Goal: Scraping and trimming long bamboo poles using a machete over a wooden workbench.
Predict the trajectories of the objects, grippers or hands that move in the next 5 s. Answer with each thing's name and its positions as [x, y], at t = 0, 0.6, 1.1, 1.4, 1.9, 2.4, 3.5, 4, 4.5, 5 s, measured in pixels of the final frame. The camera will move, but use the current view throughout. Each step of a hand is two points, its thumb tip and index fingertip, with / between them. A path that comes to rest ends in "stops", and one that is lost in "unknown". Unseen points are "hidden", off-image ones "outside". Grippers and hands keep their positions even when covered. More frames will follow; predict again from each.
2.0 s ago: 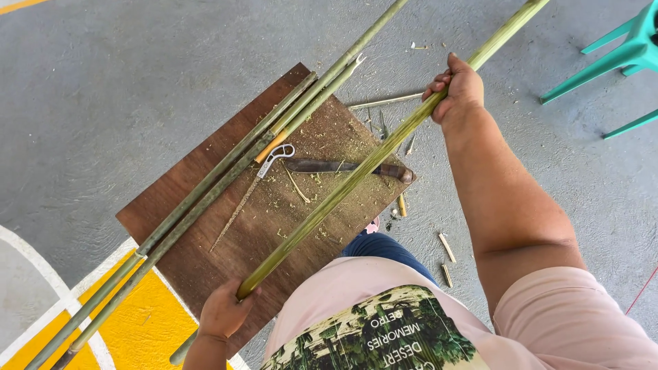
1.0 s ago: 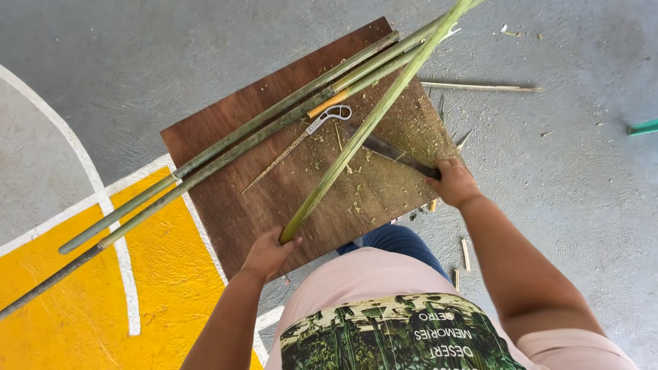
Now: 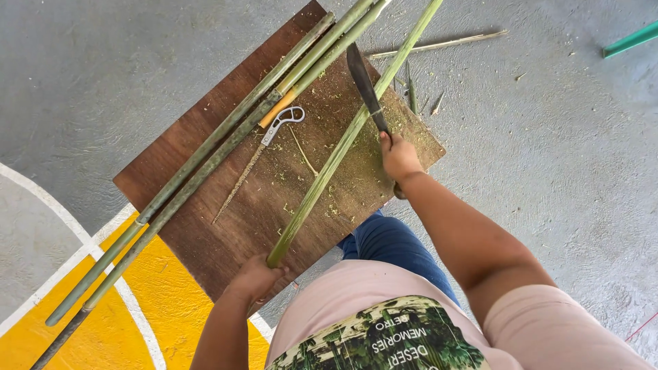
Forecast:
scraped light green bamboo pole: [347, 139] [353, 147] [351, 152] [351, 157] [354, 156] [352, 160] [343, 168] stops
dark-bladed machete: [375, 111] [369, 116] [346, 135] [347, 132] [352, 128] [343, 142] [334, 158] [332, 170] [370, 122] [333, 167]
left hand: [287, 270]/[278, 266] [293, 276]/[287, 269] [295, 275]/[286, 273] [294, 277]/[285, 274] [299, 270]/[289, 265] [303, 269]/[292, 266] [303, 261]/[294, 258] [307, 249]/[297, 244] [309, 245]/[301, 240] [308, 240]/[299, 236]
right hand: [381, 135]/[384, 150] [382, 142]/[385, 153] [367, 157]/[373, 172] [369, 155]/[377, 164] [374, 149]/[378, 163] [368, 159]/[371, 170] [364, 172]/[372, 180] [364, 178]/[374, 184] [374, 157]/[382, 168] [355, 189]/[366, 197]

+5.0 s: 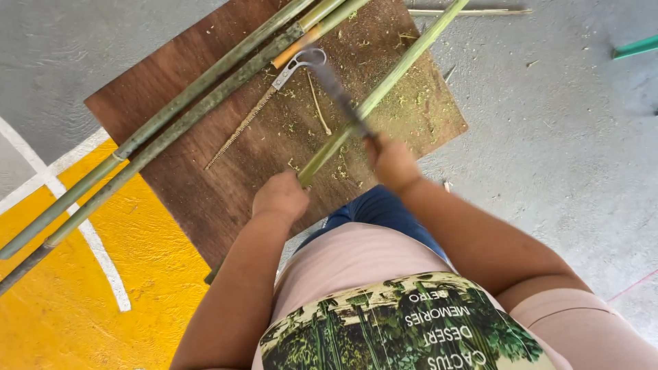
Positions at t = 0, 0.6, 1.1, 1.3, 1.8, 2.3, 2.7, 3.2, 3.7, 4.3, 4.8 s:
scraped light green bamboo pole: [360, 114] [360, 120] [360, 106] [360, 108] [376, 105] [369, 119] [374, 117] [384, 121] [385, 117] [378, 115] [375, 111]
dark-bladed machete: [350, 112] [371, 99] [448, 77] [432, 78] [410, 66] [432, 43] [423, 55] [414, 79] [446, 49] [444, 64] [429, 68]
left hand: [308, 188]/[297, 185] [303, 183]/[291, 177] [295, 179]/[277, 187] [302, 186]/[286, 189] [312, 200]/[302, 205] [316, 216]/[303, 222] [321, 216]/[309, 220] [327, 215]/[316, 221] [320, 203]/[314, 207] [317, 198]/[309, 203] [321, 198]/[314, 205]
right hand: [365, 142]/[372, 153] [386, 122]/[391, 127] [433, 110]/[439, 108] [423, 105]/[430, 104] [421, 99]/[426, 93] [432, 85]/[436, 77] [427, 99]/[431, 92] [436, 117]/[437, 109] [447, 94]/[451, 85] [448, 77]/[444, 89] [436, 79]/[438, 96]

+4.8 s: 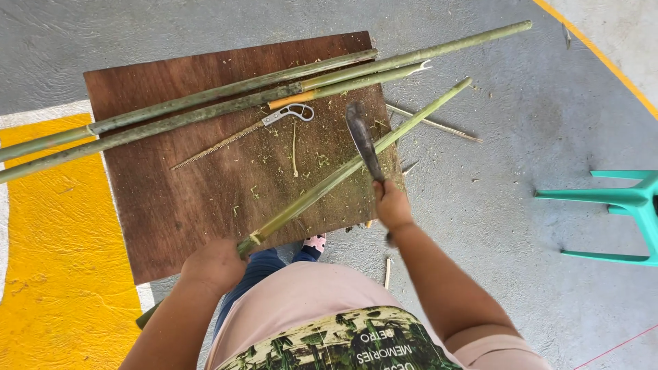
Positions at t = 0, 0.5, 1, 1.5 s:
dark-bladed machete: [374, 168] [385, 167] [397, 172] [370, 189]
right hand: [377, 178]/[378, 191] [388, 179]/[390, 187] [391, 188]/[394, 193] [381, 196]/[383, 207]

